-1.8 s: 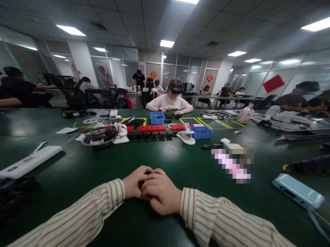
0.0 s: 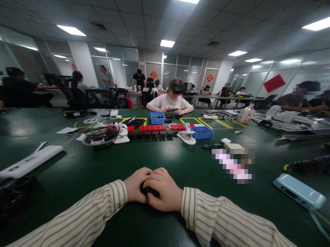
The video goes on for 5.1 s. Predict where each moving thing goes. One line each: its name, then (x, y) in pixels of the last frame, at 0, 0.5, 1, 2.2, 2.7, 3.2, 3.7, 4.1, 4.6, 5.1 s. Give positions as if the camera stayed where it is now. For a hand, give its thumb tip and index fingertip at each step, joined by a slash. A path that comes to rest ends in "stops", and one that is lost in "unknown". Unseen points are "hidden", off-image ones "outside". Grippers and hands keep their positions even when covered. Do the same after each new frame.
left hand: (148, 198)/(155, 185) (150, 207)/(158, 181) (149, 197)/(155, 184) (148, 200)/(155, 187) (154, 204)/(156, 179) (147, 198)/(155, 185) (153, 206)/(157, 177) (149, 200)/(155, 186) (153, 209)/(157, 177) (148, 200)/(153, 188)
right hand: (150, 196)/(144, 191) (144, 202)/(142, 188) (149, 194)/(145, 190) (149, 199)/(144, 198) (141, 196)/(148, 182) (150, 198)/(144, 197) (142, 193)/(150, 180) (150, 195)/(146, 189) (144, 193)/(150, 180) (150, 197)/(146, 193)

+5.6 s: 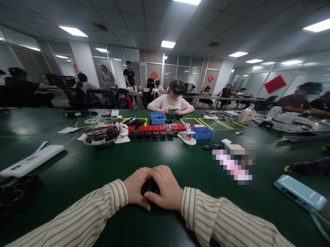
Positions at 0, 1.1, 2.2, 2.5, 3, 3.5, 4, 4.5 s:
left hand: (152, 210)/(158, 177) (151, 207)/(156, 177) (152, 206)/(156, 175) (152, 196)/(153, 182) (149, 201)/(157, 183) (152, 198)/(154, 182) (149, 200)/(155, 183) (151, 197)/(154, 182)
right hand: (144, 196)/(147, 180) (148, 192)/(149, 182) (145, 192)/(149, 176) (145, 192)/(151, 181) (151, 198)/(143, 190) (145, 191)/(150, 181) (152, 197)/(143, 189) (147, 191)/(152, 180)

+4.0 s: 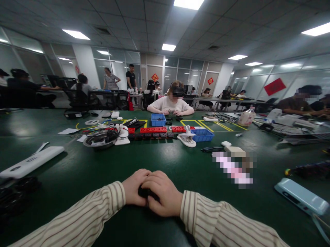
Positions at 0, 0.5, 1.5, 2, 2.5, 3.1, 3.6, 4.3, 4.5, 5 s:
black round threaded ring: (148, 190) (151, 185) (167, 169) (167, 169) (167, 169) (163, 169) (305, 213) (288, 191) (284, 187) (264, 193)
black round plastic housing: (147, 194) (146, 189) (189, 210) (220, 225) (260, 197) stops
left hand: (148, 203)/(154, 186) (150, 199)/(153, 185) (142, 172)/(146, 156) (140, 167)/(145, 156) (148, 173)/(148, 160) (150, 180)/(150, 166) stops
right hand: (151, 199)/(142, 191) (146, 193)/(151, 182) (139, 184)/(139, 174) (218, 231)/(211, 213) (248, 184)/(258, 170) (163, 173)/(161, 168) (293, 207)/(279, 191) unknown

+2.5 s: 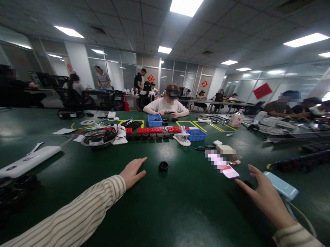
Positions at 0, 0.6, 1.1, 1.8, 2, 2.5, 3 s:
black round threaded ring: (163, 166) (160, 166) (275, 195) (265, 180) (263, 177) (248, 183) (243, 181)
left hand: (146, 169)/(146, 158) (148, 176)/(148, 163) stops
right hand: (233, 175)/(242, 163) (160, 169)/(158, 165) (266, 190)/(257, 179) unknown

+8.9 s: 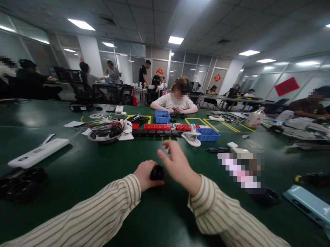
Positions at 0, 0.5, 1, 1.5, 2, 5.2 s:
black round plastic connector: (157, 173) (152, 175) (158, 172) (153, 181) (158, 178) (158, 177)
smartphone with lit screen: (239, 172) (239, 172) (239, 172) (239, 172) (239, 172) (245, 152)
left hand: (163, 183)/(158, 170) (156, 185)/(160, 174) (159, 181)/(158, 171) (154, 188)/(160, 177) (161, 188)/(159, 174) (236, 172)/(231, 163)

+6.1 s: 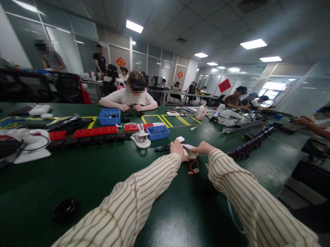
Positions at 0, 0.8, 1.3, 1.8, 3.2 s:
smartphone with lit screen: (189, 149) (164, 162) (166, 165) (171, 171) (169, 166)
left hand: (190, 161)/(181, 147) (166, 179)/(155, 168) (165, 189)/(168, 161) (162, 180)/(177, 155) (153, 172)/(169, 150)
right hand: (190, 151)/(198, 148) (165, 177)/(179, 157) (166, 179)/(178, 158) (170, 179)/(181, 160) (168, 199)/(166, 192)

